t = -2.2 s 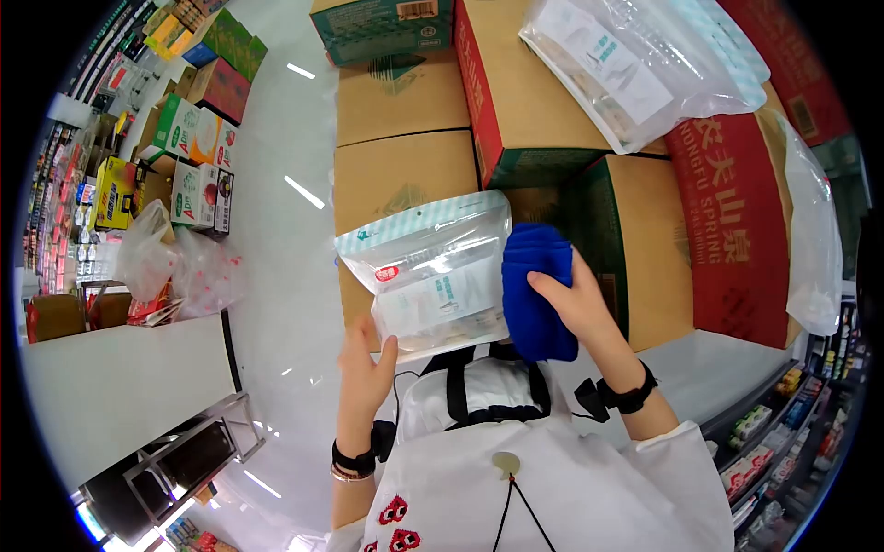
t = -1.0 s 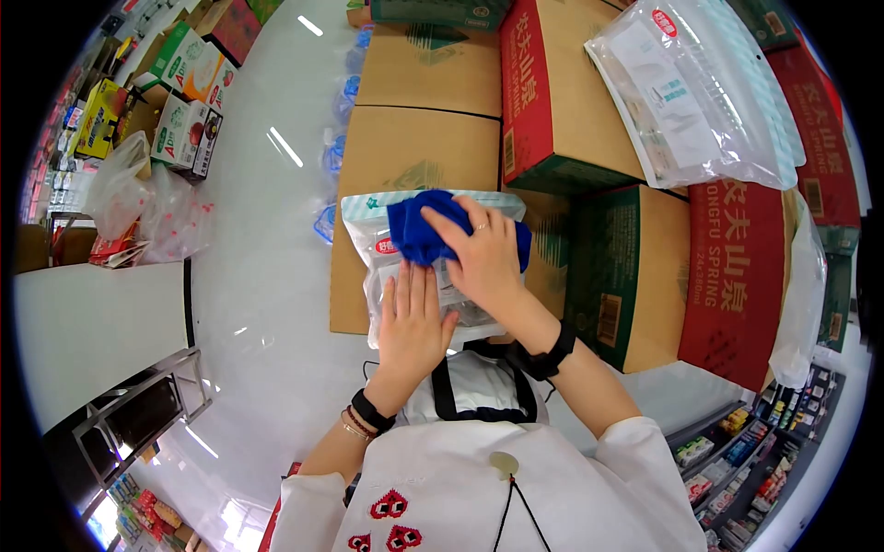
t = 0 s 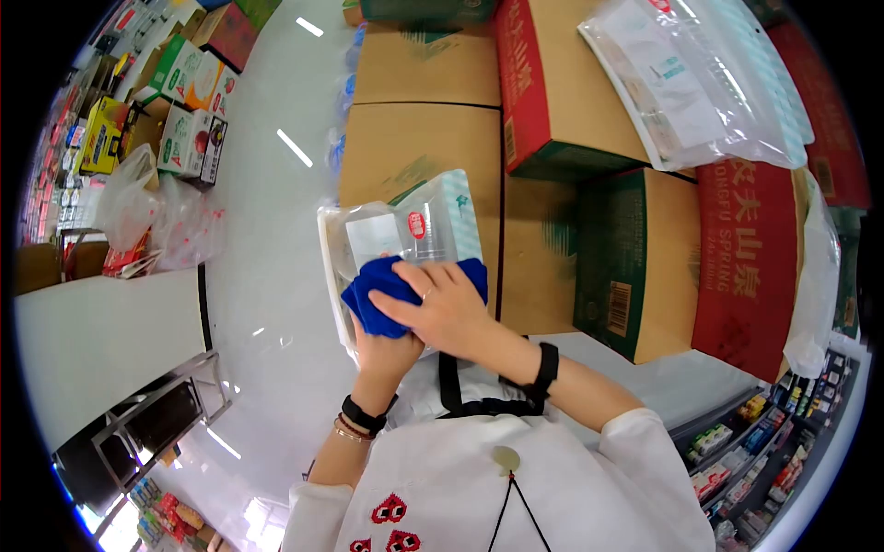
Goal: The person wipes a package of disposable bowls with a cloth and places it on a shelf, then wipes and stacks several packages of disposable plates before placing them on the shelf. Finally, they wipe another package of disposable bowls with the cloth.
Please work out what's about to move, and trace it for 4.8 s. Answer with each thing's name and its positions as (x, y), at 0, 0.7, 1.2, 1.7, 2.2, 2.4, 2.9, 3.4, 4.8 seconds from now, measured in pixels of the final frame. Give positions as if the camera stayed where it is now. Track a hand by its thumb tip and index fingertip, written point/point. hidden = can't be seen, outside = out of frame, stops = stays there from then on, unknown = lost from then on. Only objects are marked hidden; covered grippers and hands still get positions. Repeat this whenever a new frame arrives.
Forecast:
clear package of disposable bowls: (402, 258) (397, 273) (400, 271) (404, 270) (410, 231) (408, 229) (403, 224) (413, 246) (425, 246)
blue cloth: (409, 293) (414, 191) (436, 189) (470, 232) (491, 214) (470, 221) (506, 309) (533, 265) (499, 299)
left hand: (423, 308)/(411, 274) (420, 296)/(400, 255) unknown
right hand: (409, 307)/(377, 292) (417, 207)/(390, 177) (431, 192)/(417, 164) (465, 249)/(452, 213) (501, 226)/(495, 185) (466, 228)/(456, 198) (500, 322)/(487, 320) (552, 289)/(544, 252) (497, 310)/(489, 292)

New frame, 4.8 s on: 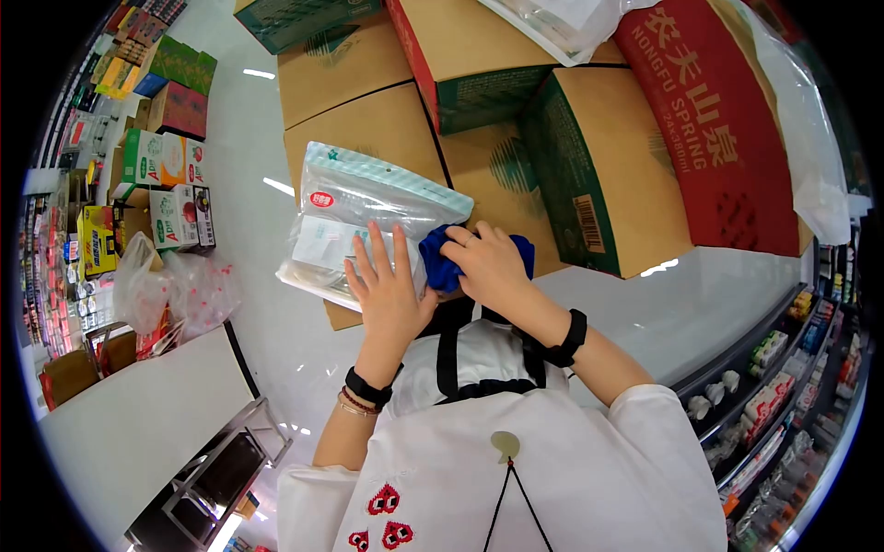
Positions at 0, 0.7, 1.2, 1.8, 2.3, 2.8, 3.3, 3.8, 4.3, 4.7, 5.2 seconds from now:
clear package of disposable bowls: (370, 228) (358, 236) (349, 218) (345, 218) (344, 223) (346, 229) (353, 230) (353, 226) (353, 224) (349, 223) (341, 222)
blue cloth: (472, 257) (478, 232) (439, 209) (492, 171) (498, 178) (498, 178) (498, 178) (498, 178) (495, 174) (449, 234) (452, 177)
left hand: (426, 286)/(395, 224) (391, 254)/(379, 196) (395, 242)/(356, 190) (385, 241)/(363, 203) (423, 272)/(426, 254) (418, 291)/(423, 281) (420, 299)/(429, 283) (432, 308)/(442, 292) (375, 259)/(345, 217) (385, 264)/(341, 214) (390, 250)/(329, 226)
right hand: (466, 267)/(449, 251) (480, 234)/(463, 204) (438, 211)/(417, 182) (475, 182)/(467, 156) (421, 216)/(424, 220) (414, 232)/(421, 237) (433, 231)/(441, 232) (446, 207)/(451, 213) (461, 180)/(460, 142) (438, 255)/(409, 217) (431, 166)/(447, 129)

